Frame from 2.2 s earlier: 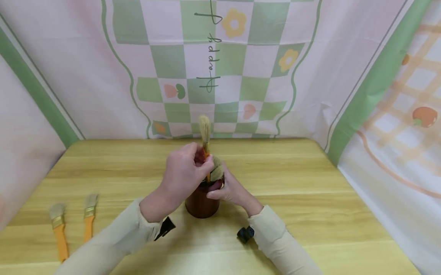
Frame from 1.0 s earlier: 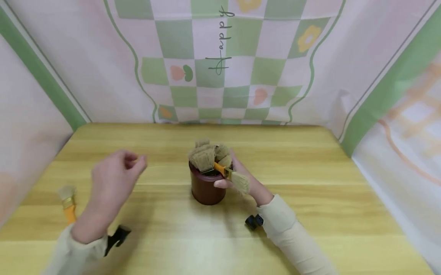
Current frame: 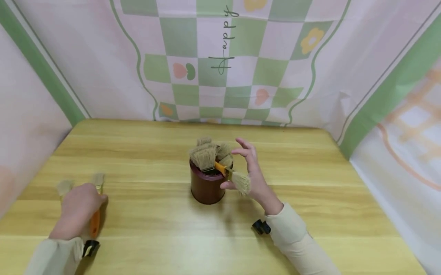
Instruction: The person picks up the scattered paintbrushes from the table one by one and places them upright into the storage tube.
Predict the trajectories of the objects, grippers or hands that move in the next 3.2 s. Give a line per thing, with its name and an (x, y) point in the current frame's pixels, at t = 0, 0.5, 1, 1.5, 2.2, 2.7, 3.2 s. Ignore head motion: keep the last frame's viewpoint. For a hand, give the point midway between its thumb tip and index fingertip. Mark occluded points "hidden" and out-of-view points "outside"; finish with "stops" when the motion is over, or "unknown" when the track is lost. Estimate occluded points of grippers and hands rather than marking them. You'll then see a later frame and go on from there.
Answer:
orange-handled paintbrush: (97, 197) (106, 194) (130, 167) (150, 152) (183, 148) (197, 145) (207, 145)
left hand: (110, 203) (115, 197) (140, 173) (162, 158) (194, 152) (206, 151) (216, 150)
right hand: (236, 168) (237, 162) (226, 166) stops

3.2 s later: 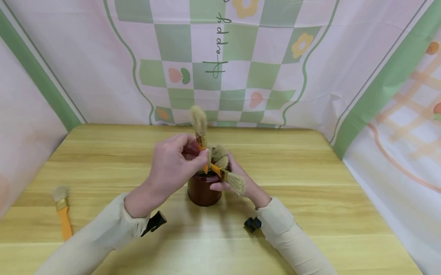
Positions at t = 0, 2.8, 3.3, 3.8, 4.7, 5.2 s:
orange-handled paintbrush: (203, 147) (211, 166) stops
orange-handled paintbrush: (63, 210) hidden hidden hidden (155, 153) (163, 147)

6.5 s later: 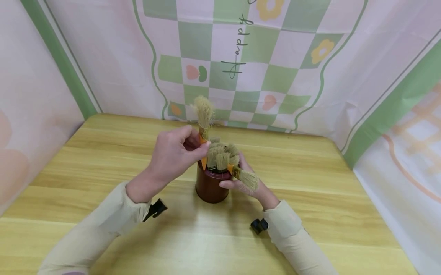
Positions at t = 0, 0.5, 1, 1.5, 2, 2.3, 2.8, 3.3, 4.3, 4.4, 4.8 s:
orange-handled paintbrush: (203, 137) (210, 140) (214, 141) (215, 143) (216, 146) (218, 149) (218, 151) (217, 153) (212, 161) stops
left hand: (213, 147) (220, 147) (223, 150) (225, 151) (226, 153) (227, 156) (228, 160) (226, 163) (218, 163) (216, 160) (215, 155)

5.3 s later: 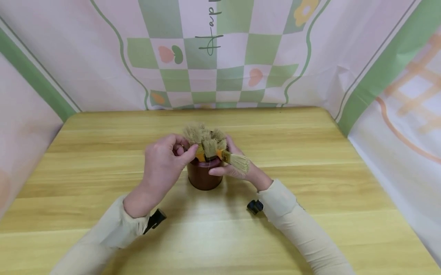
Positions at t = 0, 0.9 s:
left hand: (201, 148) (196, 157)

